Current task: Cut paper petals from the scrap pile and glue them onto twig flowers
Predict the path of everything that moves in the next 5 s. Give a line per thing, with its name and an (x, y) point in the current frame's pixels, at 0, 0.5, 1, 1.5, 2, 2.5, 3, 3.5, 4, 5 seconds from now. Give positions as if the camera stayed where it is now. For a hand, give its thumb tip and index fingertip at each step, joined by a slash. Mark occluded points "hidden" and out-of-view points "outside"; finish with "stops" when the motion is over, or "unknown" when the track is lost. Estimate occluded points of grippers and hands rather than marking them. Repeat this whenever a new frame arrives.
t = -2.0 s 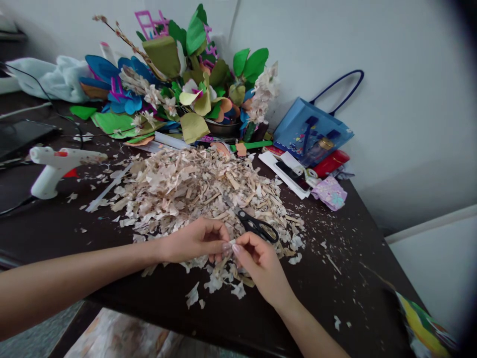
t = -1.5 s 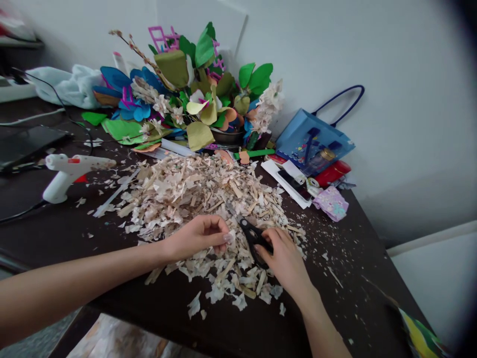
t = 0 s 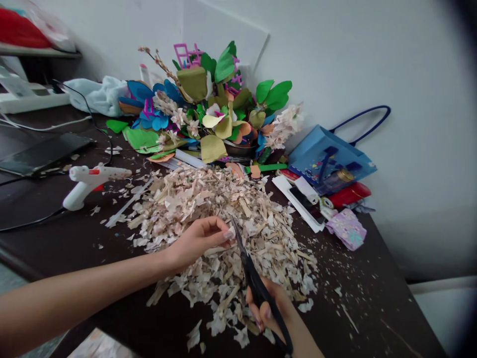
black-handled scissors: (253, 276) (253, 277) (252, 277) (253, 277) (252, 276) (252, 275) (253, 275) (253, 276) (265, 256) (269, 254)
small pale paper petal: (231, 233) (232, 233) (232, 233) (232, 233) (231, 233) (231, 234) (231, 233) (232, 233) (231, 235) (244, 280)
left hand: (235, 234)/(228, 238) (234, 234)/(229, 239) (233, 234)/(229, 238) (233, 235)/(229, 240) (232, 234)/(229, 238) (232, 235)/(230, 239) (233, 235)/(229, 238) (233, 235)/(229, 238) (235, 236)/(229, 241) (245, 270)/(244, 267)
right hand: (259, 311)/(249, 305) (258, 299)/(251, 304) (255, 299)/(247, 304) (258, 300)/(253, 302) (260, 305)/(253, 304) (259, 303)/(252, 304) (263, 308)/(251, 303) (260, 304)/(254, 305) (266, 274)/(272, 276) (246, 275)/(248, 287)

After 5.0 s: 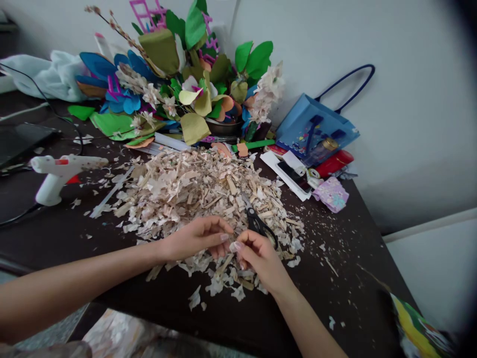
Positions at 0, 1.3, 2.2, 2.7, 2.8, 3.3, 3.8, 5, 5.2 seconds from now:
small pale paper petal: (233, 247) (230, 211) (112, 142) (112, 148) (111, 148) (111, 149) (114, 151) (110, 152) (121, 154)
white hot glue gun: (61, 171) (61, 171) (43, 169) (42, 172) (41, 172) (42, 175) (44, 177) (38, 174) (38, 169)
left hand: (232, 237)/(233, 236) (107, 207)/(116, 199) (46, 190)/(57, 178) (44, 193)/(60, 181) (43, 194)/(59, 179) (44, 195)/(61, 181) (48, 200)/(60, 187) (48, 197)/(53, 182) (50, 190)/(52, 181)
right hand: (235, 242)/(238, 252) (230, 209)/(235, 221) (111, 140)/(125, 150) (111, 145)/(123, 153) (111, 145)/(122, 154) (109, 146)/(124, 155) (112, 147)/(128, 156) (109, 149)/(126, 159) (119, 149)/(136, 160)

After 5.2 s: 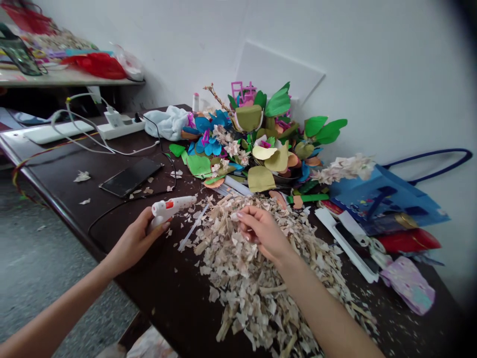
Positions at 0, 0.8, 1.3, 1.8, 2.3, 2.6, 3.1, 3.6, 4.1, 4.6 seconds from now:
small pale paper petal: (235, 216) (285, 239) (293, 240) (336, 252) (357, 263) (340, 260) (328, 256) (324, 254) (336, 252) (345, 256)
twig with pale paper flowers: (218, 167) (218, 167) (215, 167) (250, 175) (301, 228) (298, 227) (296, 231) stops
left hand: (169, 225)/(166, 213) (177, 174)/(175, 167) (200, 172)/(198, 176) (259, 200)/(248, 200) (329, 260)/(310, 255) (324, 260)/(305, 254) (321, 263)/(304, 258) (320, 264)/(304, 258) (312, 262)/(300, 257) (307, 255)/(298, 253)
right hand: (237, 214)/(243, 222) (289, 239)/(291, 248) (298, 241)/(301, 253) (339, 252)/(341, 265) (365, 264)/(362, 283) (347, 260)/(345, 277) (335, 254)/(335, 275) (327, 254)/(331, 275) (342, 256)/(337, 268) (353, 261)/(345, 270)

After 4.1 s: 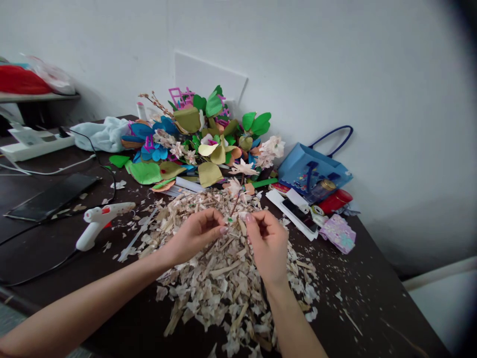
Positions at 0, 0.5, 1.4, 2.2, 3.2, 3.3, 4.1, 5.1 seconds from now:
small pale paper petal: (244, 216) (249, 216) (236, 221) (232, 224) (227, 220) (227, 220) (226, 221) (225, 224)
twig with pale paper flowers: (232, 214) (229, 211) (228, 213) (226, 214) (222, 212) stops
right hand: (248, 217)/(247, 229) (253, 218)/(250, 227) (239, 220)/(243, 238) (234, 222)/(232, 235) (229, 224)/(227, 224) (229, 224)/(227, 225) (227, 224)/(226, 229) (227, 227)/(226, 233)

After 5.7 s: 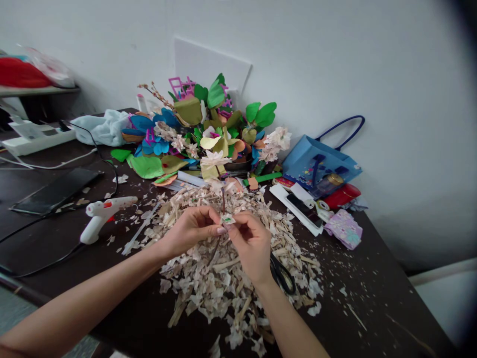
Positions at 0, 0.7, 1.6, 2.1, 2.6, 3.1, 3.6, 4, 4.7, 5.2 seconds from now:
left hand: (226, 233)/(218, 229) (225, 235)/(218, 231) (224, 227)/(221, 227) (224, 227)/(221, 226) (224, 227)/(223, 229) (227, 228)/(224, 230) (221, 222)/(218, 223) (216, 220)/(215, 223) (218, 222)/(218, 226) (221, 224)/(219, 225)
right hand: (230, 224)/(229, 230) (227, 226)/(226, 233) (231, 222)/(225, 222) (230, 224)/(224, 223) (232, 218)/(230, 224) (233, 216)/(231, 226) (245, 212)/(234, 219) (234, 222)/(228, 230) (229, 229)/(229, 235) (230, 223)/(228, 233)

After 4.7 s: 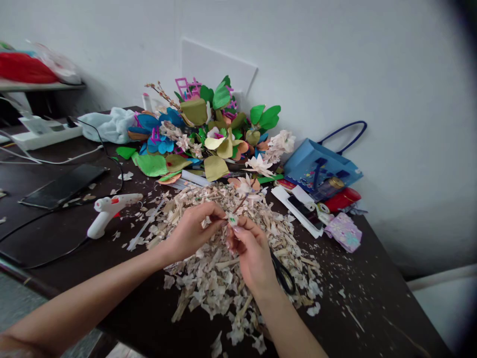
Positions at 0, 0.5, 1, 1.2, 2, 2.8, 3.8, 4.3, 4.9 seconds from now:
small pale paper petal: (233, 220) (231, 216) (228, 209) (226, 210) (221, 222) (211, 225) hidden hidden hidden
twig with pale paper flowers: (236, 211) (233, 210) (231, 205) (229, 207) (225, 221) (216, 224) (140, 149) (161, 162) (166, 158)
left hand: (224, 221)/(223, 224) (226, 222)/(224, 223) (229, 221)/(224, 220) (226, 223)/(222, 223) (223, 240)/(220, 240) (214, 241)/(209, 242) (117, 162)/(122, 162) (141, 165)/(143, 168) (150, 161)/(151, 164)
right hand: (234, 227)/(235, 233) (236, 222)/(233, 231) (244, 216)/(241, 222) (240, 217)/(239, 224) (228, 230)/(224, 234) (257, 237)/(256, 238) (259, 258)/(259, 265) (261, 251)/(261, 252) (257, 242)/(257, 247)

